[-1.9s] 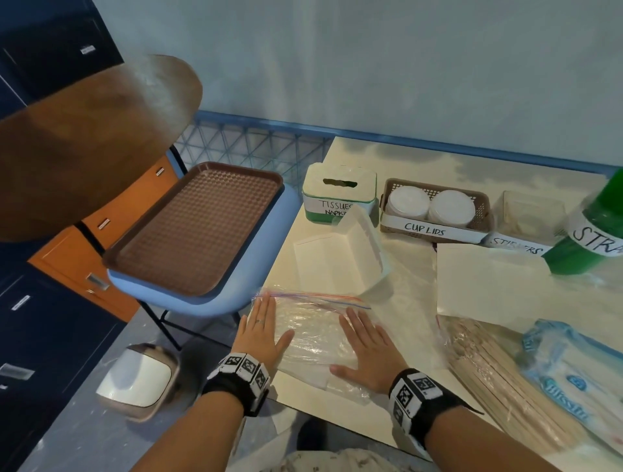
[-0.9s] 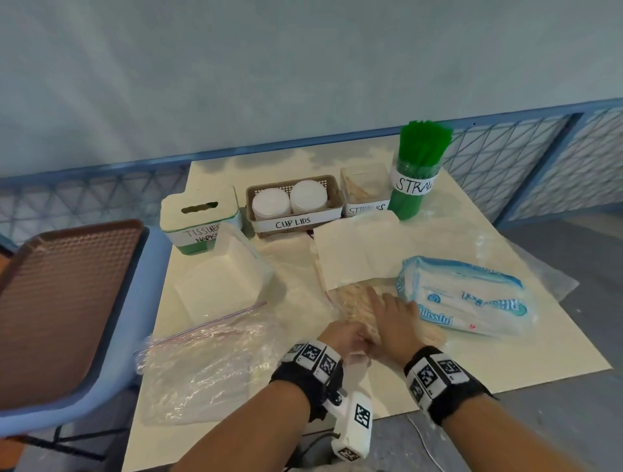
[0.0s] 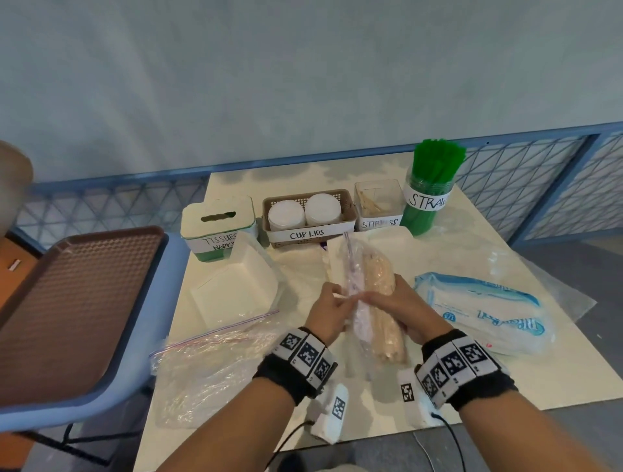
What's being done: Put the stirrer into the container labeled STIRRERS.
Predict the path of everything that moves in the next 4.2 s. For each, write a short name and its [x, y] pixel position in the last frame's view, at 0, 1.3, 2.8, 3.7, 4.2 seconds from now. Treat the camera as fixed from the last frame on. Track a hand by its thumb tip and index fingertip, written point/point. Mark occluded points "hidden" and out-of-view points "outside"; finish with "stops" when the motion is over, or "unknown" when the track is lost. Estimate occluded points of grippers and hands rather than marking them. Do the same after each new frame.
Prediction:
clear zip bag of wooden stirrers: [375, 304] [324, 294] [327, 290] [317, 284] [319, 280]
left hand: [356, 293]/[346, 291] [316, 247]/[315, 249] [309, 270]/[315, 248] [294, 275]/[300, 246] [284, 281]/[313, 261]
right hand: [349, 297]/[366, 279] [331, 248]/[333, 252] [316, 269]/[315, 271] [317, 297]/[322, 283] [312, 287]/[319, 287]

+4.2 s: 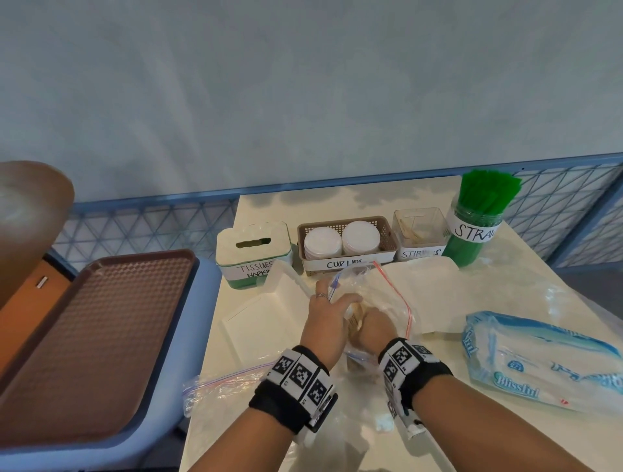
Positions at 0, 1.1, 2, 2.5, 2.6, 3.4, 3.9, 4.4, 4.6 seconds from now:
clear zip bag of wooden stirrers: [370, 319] [369, 338] [366, 344] [371, 347] [372, 347] [363, 331] stops
bundle of wooden stirrers: [358, 317] [363, 294] [374, 282] [391, 264] [392, 264] [415, 187] [418, 181] [445, 169] [431, 189]
left hand: [332, 318]/[362, 298] [339, 278]/[345, 259] [339, 275]/[347, 255] [370, 270]/[368, 267] [370, 269]/[367, 263] [366, 226]/[396, 239] [399, 204]/[421, 205] [405, 190]/[389, 188] [415, 230]/[392, 196]
right hand: [355, 322]/[361, 322] [360, 307]/[360, 307] [370, 286]/[368, 263] [377, 264]/[369, 254] [377, 260]/[371, 249] [399, 176]/[404, 167] [392, 187]/[399, 177] [424, 175]/[426, 170] [417, 191]/[420, 184]

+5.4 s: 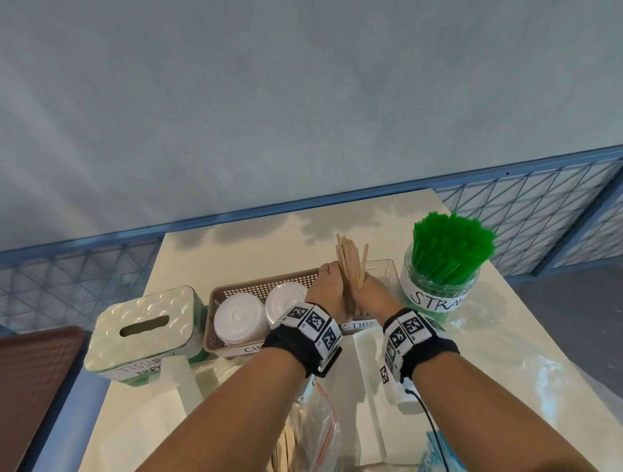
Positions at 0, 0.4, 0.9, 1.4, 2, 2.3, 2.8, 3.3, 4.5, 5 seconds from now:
clear zip bag of wooden stirrers: [307, 433] [307, 433] [307, 433] [295, 454] [301, 414] [307, 412] [316, 416] [310, 429] [305, 434] [307, 428]
bundle of wooden stirrers: [352, 272] [352, 278] [351, 283] [352, 288] stops
bundle of wooden stirrers: hidden hidden hidden hidden hidden [273, 426] [285, 421] [278, 441] [274, 435] [274, 419]
left hand: [349, 308]/[339, 268] [352, 317]/[329, 240] [346, 306]/[324, 238] [273, 427]/[231, 354] [217, 456]/[247, 446] [218, 450]/[249, 401] [219, 436]/[262, 394] [266, 405]/[259, 385] [240, 378]/[250, 369] [235, 379]/[257, 377]
right hand: [341, 281]/[344, 285] [351, 300]/[359, 292] [344, 279]/[367, 255] [273, 429]/[267, 430] [282, 459]/[294, 419] [287, 456]/[299, 421] [277, 441]/[294, 423] [271, 458]/[265, 449] [270, 453]/[264, 453] [276, 442]/[272, 423]

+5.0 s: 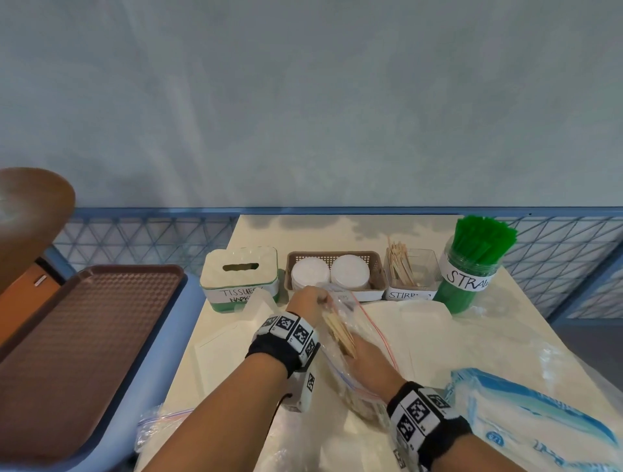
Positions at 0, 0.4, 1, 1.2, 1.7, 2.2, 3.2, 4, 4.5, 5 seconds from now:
bundle of wooden stirrers: [341, 336] [336, 346] [371, 312] [397, 282] [392, 243] [371, 261] [432, 229] [414, 256] [408, 260] [409, 259]
left hand: [317, 302]/[331, 306] [313, 312]/[321, 310] [313, 312]/[319, 305] [325, 283]/[324, 290] [329, 265]/[371, 286] [353, 275]/[378, 275] [408, 240]/[380, 219] [405, 280]/[387, 234] [412, 281]/[391, 234] [407, 269]/[384, 228]
right hand: [343, 349]/[338, 340] [342, 351]/[341, 346] [356, 299]/[353, 310] [385, 263]/[380, 272] [374, 223]/[371, 224] [341, 252]/[352, 237] [414, 232]/[418, 229] [400, 261]/[399, 258] [401, 272]/[402, 275] [405, 267]/[420, 262]

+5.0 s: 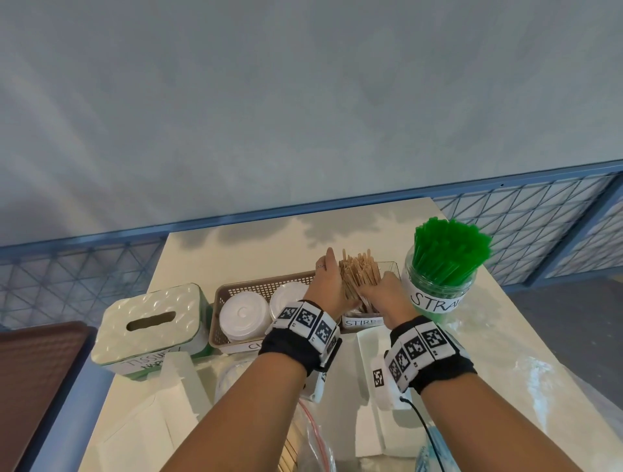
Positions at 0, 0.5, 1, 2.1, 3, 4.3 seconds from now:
clear zip bag of wooden stirrers: [290, 428] [290, 428] [291, 426] [303, 417] [289, 436] [264, 396]
bundle of wooden stirrers: [364, 279] [364, 294] [364, 294] [364, 294] [364, 294] hidden
bundle of wooden stirrers: hidden hidden hidden [283, 398] [291, 418] [356, 354]
left hand: [360, 298]/[328, 245] [260, 336]/[238, 305] [232, 412]/[226, 373] [265, 384]/[270, 370] [223, 386]/[235, 377] [314, 341]/[364, 359]
right hand: [360, 290]/[380, 277] [291, 379]/[272, 376] [276, 440]/[271, 453] [274, 408]/[280, 386] [285, 386]/[279, 379] [321, 329]/[350, 300]

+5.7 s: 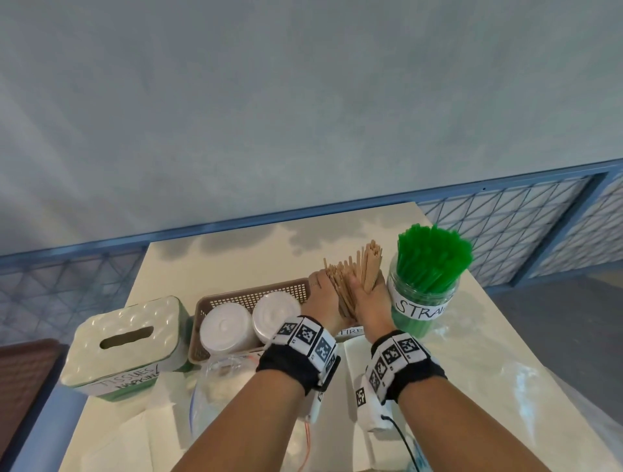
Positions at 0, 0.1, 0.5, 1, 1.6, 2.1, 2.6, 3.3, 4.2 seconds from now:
clear zip bag of wooden stirrers: [243, 409] [243, 409] [243, 409] [243, 409] [266, 440] [286, 421] [296, 420] [282, 410] [278, 407]
bundle of wooden stirrers: [369, 274] [368, 274] [356, 282] [351, 280] [364, 304] stops
bundle of wooden stirrers: hidden hidden hidden hidden hidden [259, 442] [274, 448] [274, 446] [311, 425]
left hand: [361, 322]/[324, 269] [361, 319]/[324, 269] [358, 314]/[323, 268] [353, 324]/[314, 262] [240, 394]/[180, 344] [231, 428]/[236, 413] [272, 432]/[268, 403] [246, 399]/[252, 415] [221, 387]/[233, 356]
right hand: [349, 274]/[358, 275] [349, 277]/[357, 272] [345, 284]/[361, 269] [337, 278]/[367, 251] [256, 423]/[245, 407] [249, 469]/[263, 439] outside/[263, 451] outside/[244, 438] [305, 390]/[300, 408]

